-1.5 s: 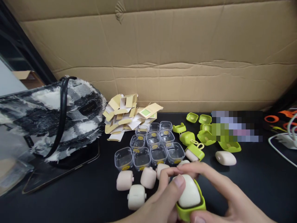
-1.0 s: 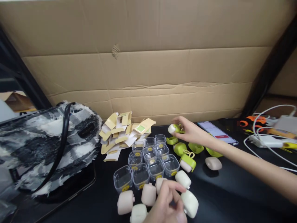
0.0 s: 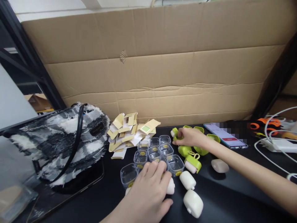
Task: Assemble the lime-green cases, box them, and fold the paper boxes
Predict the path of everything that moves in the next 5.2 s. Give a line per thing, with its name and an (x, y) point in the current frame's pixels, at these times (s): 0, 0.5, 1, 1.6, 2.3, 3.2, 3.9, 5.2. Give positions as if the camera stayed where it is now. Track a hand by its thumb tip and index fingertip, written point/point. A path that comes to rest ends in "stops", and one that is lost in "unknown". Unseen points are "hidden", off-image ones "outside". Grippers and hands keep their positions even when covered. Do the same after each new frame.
pale pink rounded insert: (170, 186) (173, 175) (170, 166) (178, 179) (178, 177) (189, 183) hidden (174, 204)
lime-green case shell: (179, 140) (190, 131) (190, 170) (191, 183) (192, 181) (200, 191) hidden (171, 188)
left hand: (167, 200)/(169, 182) (174, 185)/(172, 172) (175, 163)/(168, 158) (182, 180)/(171, 176) (183, 173)/(171, 174) (182, 180)/(173, 162) (195, 207)/(182, 208) (191, 209)/(178, 184)
right hand: (176, 136)/(176, 134) (186, 137)/(185, 125) (188, 176)/(182, 162) (186, 189)/(178, 169) (188, 188)/(178, 165) (188, 193)/(185, 175) unknown

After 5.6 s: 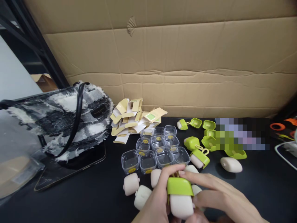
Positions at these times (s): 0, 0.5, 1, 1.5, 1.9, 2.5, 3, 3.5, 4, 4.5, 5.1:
pale pink rounded insert: (181, 204) (182, 201) (182, 202) (183, 202) (181, 199) (199, 128) (194, 130) (190, 132) stops
lime-green case shell: (180, 187) (179, 185) (179, 186) (180, 186) (179, 184) (208, 129) (192, 129) (195, 131) stops
white rounded insert: (142, 198) (142, 198) (142, 198) (142, 198) (142, 198) (142, 198) (142, 198) (145, 202) (179, 174) (178, 165) (188, 181)
lime-green case shell: (211, 143) (211, 143) (211, 143) (211, 143) (211, 143) (211, 143) (211, 143) (213, 142) (211, 142) (211, 162) (205, 191)
left hand: outside/(185, 169) (206, 213)/(185, 174) (206, 211)/(187, 177) (205, 211)/(188, 174) (203, 212)/(182, 169) (190, 209)/(188, 176) outside/(158, 199) (134, 208)/(146, 199) (182, 191)/(180, 163) (185, 169)/(173, 158) (192, 191)/(181, 174)
right hand: (196, 214)/(190, 204) (194, 213)/(205, 205) (191, 209)/(195, 202) (198, 216)/(199, 213) (192, 209)/(185, 191) (192, 138)/(198, 122) (188, 126)/(188, 122) (206, 134)/(202, 137) (211, 148)/(206, 138) (200, 169)/(201, 146) (193, 189)/(184, 161)

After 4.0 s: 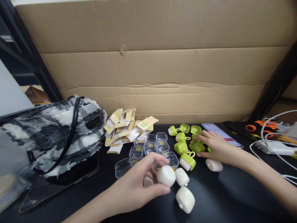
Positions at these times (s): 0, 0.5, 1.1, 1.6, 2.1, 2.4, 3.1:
white rounded insert: (166, 176) (165, 167) (173, 181) (175, 183) (186, 173) (189, 166) (199, 172)
lime-green case shell: (197, 146) (191, 162) (187, 187) (186, 188) (196, 179) (197, 173) (210, 180)
pale pink rounded insert: (126, 194) (126, 194) (126, 194) (126, 194) (126, 194) (126, 194) (117, 208)
left hand: (169, 191)/(168, 166) (170, 170)/(162, 162) (178, 190)/(169, 177) (178, 191)/(169, 183) (189, 213)/(172, 200) (191, 212)/(175, 201) (106, 203)/(115, 188)
right hand: (199, 152)/(194, 142) (186, 171)/(184, 149) (180, 190)/(171, 164) (178, 190)/(170, 167) (186, 182)/(184, 164) (186, 174)/(187, 160) (192, 179)/(197, 163)

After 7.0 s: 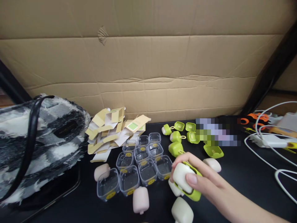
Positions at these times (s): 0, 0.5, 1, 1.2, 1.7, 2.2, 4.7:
white rounded insert: (184, 177) (195, 186) (177, 202) (176, 216) outside outside hidden
lime-green case shell: (193, 187) (204, 181) (178, 203) (178, 216) outside outside (155, 129)
right hand: (184, 173)/(175, 172) (186, 188)/(184, 182) (183, 220)/(173, 186) outside/(178, 206) outside outside (177, 125)/(175, 122)

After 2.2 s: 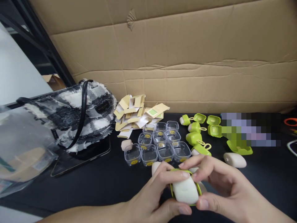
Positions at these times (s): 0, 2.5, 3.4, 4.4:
lime-green case shell: (187, 186) (174, 116) stops
pale pink rounded insert: (127, 145) (127, 145) (148, 123) (193, 186)
lime-green case shell: (200, 118) (199, 116) (221, 142) (213, 195)
left hand: (188, 216)/(190, 180) (114, 138)/(127, 134) (146, 134)/(147, 119) (197, 203)/(178, 181)
right hand: (194, 204)/(198, 188) (197, 115)/(195, 112) (195, 145)/(206, 129) (190, 192)/(184, 161)

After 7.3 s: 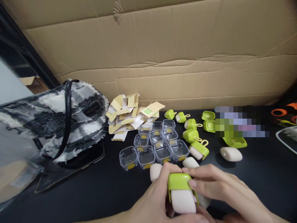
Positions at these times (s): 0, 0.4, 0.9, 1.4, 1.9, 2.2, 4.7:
pale pink rounded insert: (183, 200) (186, 214) (186, 209) (185, 207) (184, 204) (185, 206) hidden
lime-green case shell: (181, 182) (185, 196) (182, 188) (181, 187) (181, 184) (182, 186) (190, 112)
left hand: outside/(186, 182) outside/(183, 190) outside/(184, 185) (197, 222)/(184, 186) outside/(183, 185) outside/(183, 186) unknown
right hand: (200, 202)/(189, 190) (198, 209)/(191, 195) (198, 199)/(187, 190) (198, 193)/(185, 188) (198, 195)/(184, 187) (192, 198)/(179, 182) (201, 109)/(199, 107)

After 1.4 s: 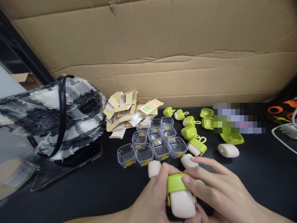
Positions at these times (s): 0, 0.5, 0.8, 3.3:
lime-green case shell: (179, 183) (179, 181) (179, 182) (189, 109)
left hand: (194, 216)/(181, 182) outside/(181, 181) outside/(181, 182) unknown
right hand: (195, 189)/(182, 184) (195, 190)/(181, 183) (189, 193)/(177, 178) (199, 106)/(198, 105)

